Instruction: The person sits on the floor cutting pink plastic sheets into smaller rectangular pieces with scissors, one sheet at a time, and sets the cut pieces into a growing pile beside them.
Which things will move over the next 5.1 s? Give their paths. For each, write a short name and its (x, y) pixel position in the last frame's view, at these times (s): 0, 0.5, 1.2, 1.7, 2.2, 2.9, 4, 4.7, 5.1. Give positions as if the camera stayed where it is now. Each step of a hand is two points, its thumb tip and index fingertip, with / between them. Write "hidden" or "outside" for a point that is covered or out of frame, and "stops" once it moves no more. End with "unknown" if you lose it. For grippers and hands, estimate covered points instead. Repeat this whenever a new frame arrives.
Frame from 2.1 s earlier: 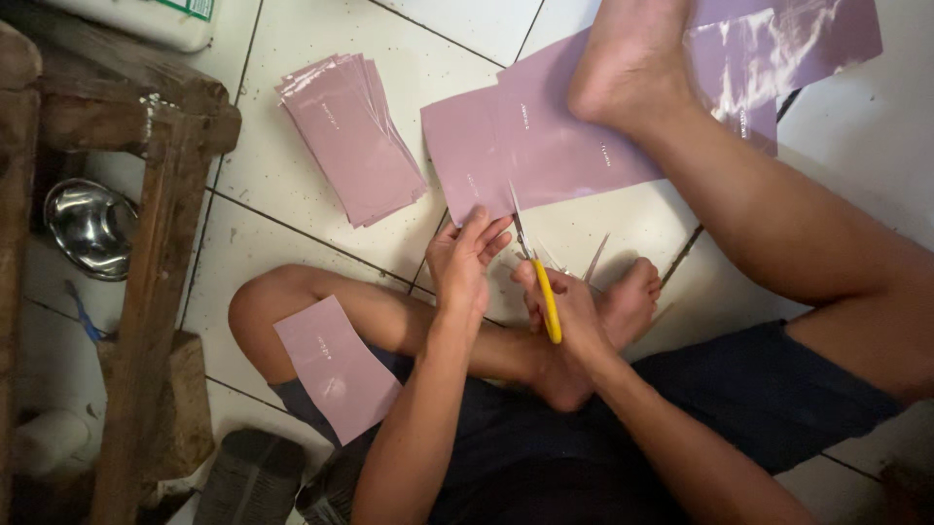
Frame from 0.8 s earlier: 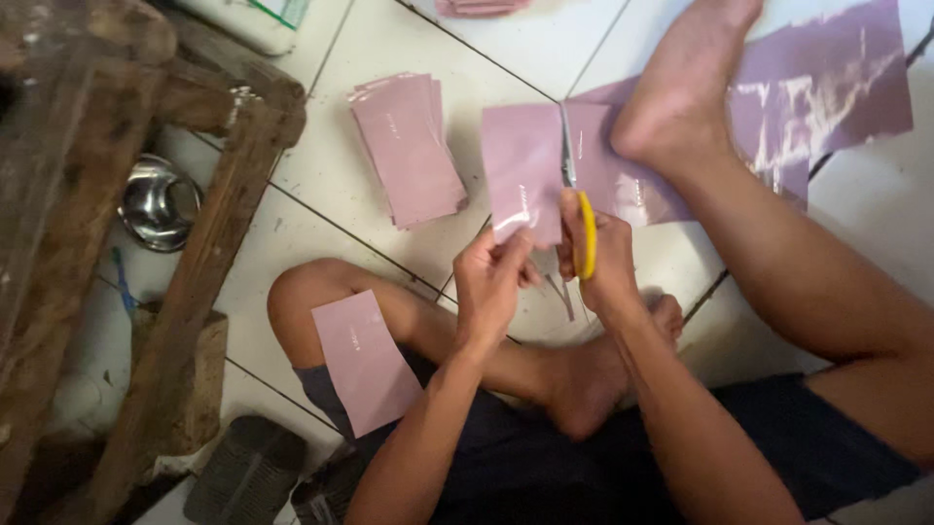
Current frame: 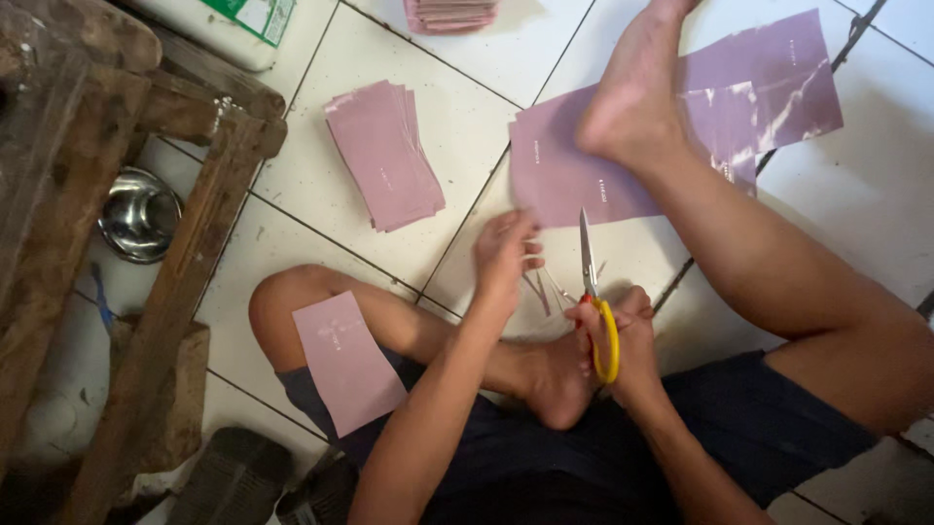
scissors with yellow and red handles: (593, 299) (574, 331) (548, 289) (541, 258) (551, 180) (584, 325) (543, 267) (559, 163) (577, 255)
pink plastic sheet: (630, 153) (576, 167) (565, 173) (572, 171) (593, 160) (546, 164) (543, 170) (584, 158) (584, 158)
small pink plastic rectangle: hidden hidden hidden (486, 191) (434, 154) (384, 158) (384, 158) (384, 158) hidden
small pink plastic rectangle: hidden hidden hidden hidden hidden hidden hidden (480, 189) (387, 153)
left hand: (529, 221)/(532, 218) (501, 227)/(504, 225) (491, 233)/(492, 231) (494, 234)/(498, 232) (446, 223)/(456, 218) (494, 219)/(500, 216) (500, 231)/(506, 234) (485, 224)/(488, 212) (391, 212)/(408, 212)
right hand: (585, 307)/(567, 322) (585, 330)/(552, 359) (538, 295)/(537, 315) (531, 262)/(535, 294) (542, 190)/(533, 223) (586, 327)/(568, 353) (536, 268)/(530, 297) (549, 165)/(535, 200) (569, 258)/(556, 280)

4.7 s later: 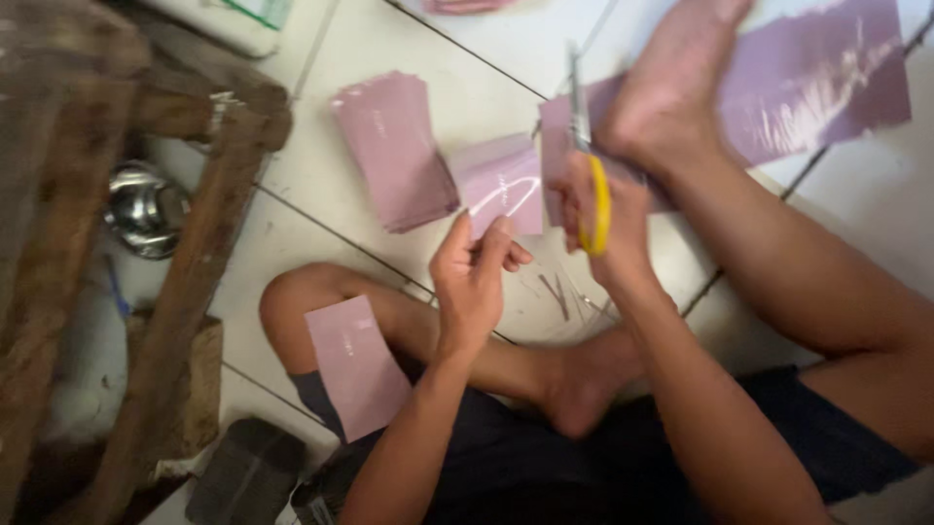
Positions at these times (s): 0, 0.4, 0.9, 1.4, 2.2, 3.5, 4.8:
scissors with yellow and red handles: (585, 157) (600, 253) (615, 327) (601, 340) (572, 288) (561, 226) (616, 283)
pink plastic sheet: (620, 150) (620, 150) (562, 164) (550, 167) (546, 172) (573, 165) (513, 176)
small pink plastic rectangle: (499, 187) (399, 146) (399, 146) (399, 146) (399, 146) (399, 146) hidden
small pink plastic rectangle: hidden hidden hidden hidden hidden (515, 175) (397, 136)
left hand: (504, 224)/(507, 211) (404, 206)/(422, 205) (517, 208)/(521, 209) (533, 218)/(539, 223) (522, 226)/(528, 228) (524, 228)/(530, 232) (500, 186)/(501, 170)
right hand: (575, 161)/(558, 196) (591, 257)/(577, 278) (609, 341)/(592, 354) (618, 342)/(577, 366) (561, 292)/(558, 317) (550, 226)/(548, 256) (604, 285)/(593, 291)

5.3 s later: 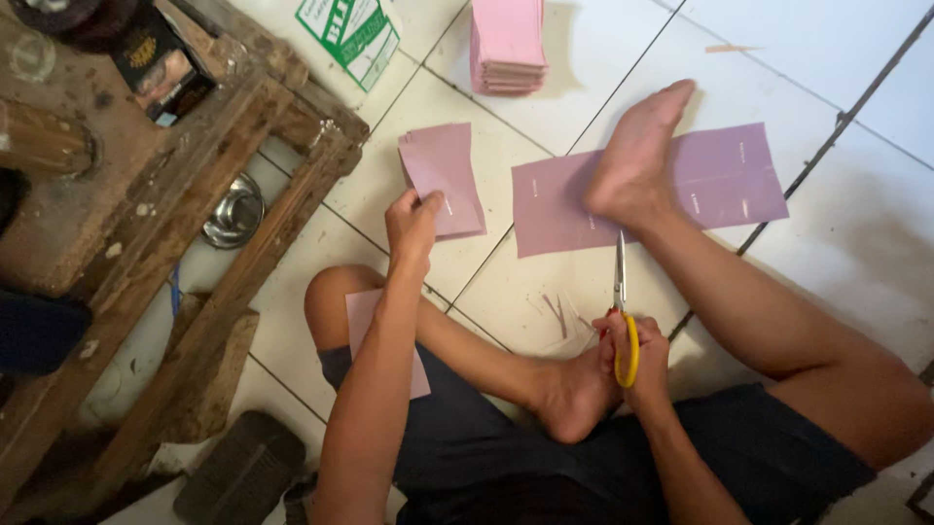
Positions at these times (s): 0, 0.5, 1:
scissors with yellow and red handles: (623, 312) (619, 318) (597, 353)
long pink plastic sheet: (649, 190) (649, 190) (629, 202)
left hand: (439, 197)/(439, 196) (513, 257)/(510, 253) (536, 258)/(545, 266)
right hand: (611, 315)/(597, 328) (608, 323)/(596, 334) (604, 352)/(581, 381)

